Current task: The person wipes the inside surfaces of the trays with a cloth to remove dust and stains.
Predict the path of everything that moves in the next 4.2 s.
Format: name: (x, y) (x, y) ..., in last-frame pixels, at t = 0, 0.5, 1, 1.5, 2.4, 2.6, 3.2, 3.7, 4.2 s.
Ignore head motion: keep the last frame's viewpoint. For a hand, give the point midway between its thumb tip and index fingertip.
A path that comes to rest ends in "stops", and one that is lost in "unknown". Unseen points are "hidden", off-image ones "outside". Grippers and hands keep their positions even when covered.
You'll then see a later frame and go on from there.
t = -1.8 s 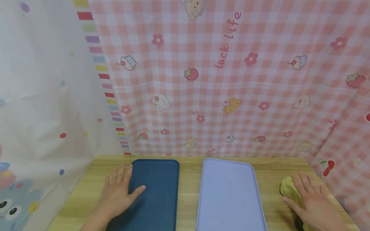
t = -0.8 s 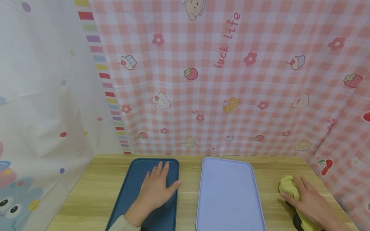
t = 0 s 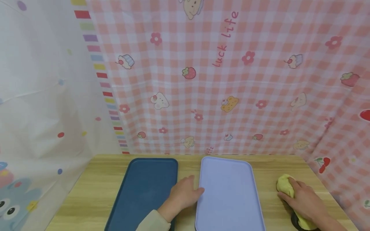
lavender plastic tray: (228, 195) (228, 195) (229, 195) (231, 194) (234, 193) (234, 193) (236, 191) (236, 189) (239, 188)
yellow cloth with dark trim: (287, 189) (287, 189) (287, 188) (287, 189) (289, 188) (290, 187) (296, 175) (292, 160) (272, 158)
left hand: (196, 179) (197, 188) (196, 190) (203, 191) (208, 191) (209, 191) (208, 191) (208, 189) (211, 189)
right hand: (279, 180) (278, 181) (278, 181) (278, 181) (281, 183) (282, 182) (287, 170) (282, 156) (267, 156)

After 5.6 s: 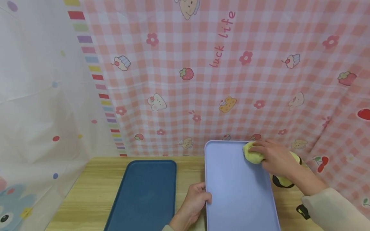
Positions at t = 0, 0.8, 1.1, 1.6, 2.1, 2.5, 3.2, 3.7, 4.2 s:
yellow cloth with dark trim: (255, 155) (239, 154) (232, 154) (222, 154) (218, 156) (217, 161) (218, 168) (233, 167) (247, 166)
right hand: (253, 152) (237, 150) (232, 150) (223, 150) (218, 153) (218, 159) (220, 167) (234, 165) (247, 164)

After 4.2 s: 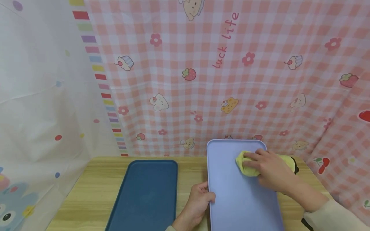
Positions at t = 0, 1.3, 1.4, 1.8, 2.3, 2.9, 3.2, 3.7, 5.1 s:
yellow cloth with dark trim: (249, 167) (260, 173) (257, 174) (247, 175) (235, 176) (225, 177) (220, 177) (220, 183) (247, 185)
right hand: (248, 165) (259, 172) (256, 172) (247, 173) (236, 174) (227, 174) (223, 175) (222, 182) (247, 184)

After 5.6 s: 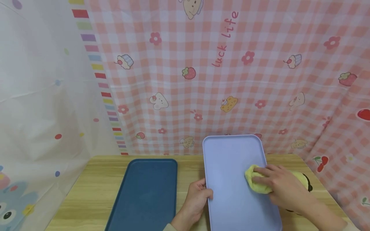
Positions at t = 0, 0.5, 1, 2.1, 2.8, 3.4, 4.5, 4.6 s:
yellow cloth with dark trim: (258, 182) (263, 183) (264, 192) (243, 193) (227, 196) (226, 204) (247, 205) (251, 204)
right hand: (258, 181) (262, 182) (264, 190) (245, 191) (227, 194) (226, 202) (249, 204) (253, 203)

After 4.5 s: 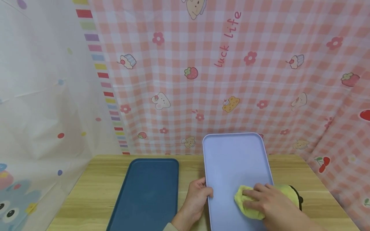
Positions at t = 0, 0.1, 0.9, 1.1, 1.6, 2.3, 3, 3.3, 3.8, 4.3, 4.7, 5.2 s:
yellow cloth with dark trim: (249, 205) (253, 204) (269, 207) (269, 210) (270, 215) (258, 217) (232, 217) (223, 218) (222, 215) (222, 205) (222, 198) (224, 189)
right hand: (250, 204) (254, 203) (259, 213) (259, 215) (260, 222) (249, 226) (227, 228) (218, 229) (215, 226) (222, 206) (224, 198) (224, 188)

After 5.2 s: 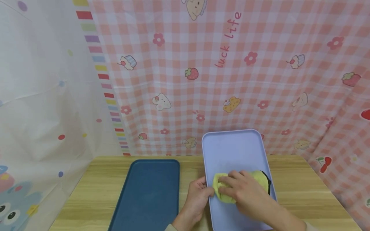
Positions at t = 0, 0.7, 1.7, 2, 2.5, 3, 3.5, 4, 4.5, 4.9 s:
yellow cloth with dark trim: (225, 189) (219, 172) (224, 148) (232, 146) (245, 145) (249, 148) (251, 161) (252, 171) (252, 182) (253, 194)
right hand: (225, 188) (220, 171) (224, 148) (231, 147) (244, 144) (248, 149) (251, 161) (252, 172) (252, 183) (253, 195)

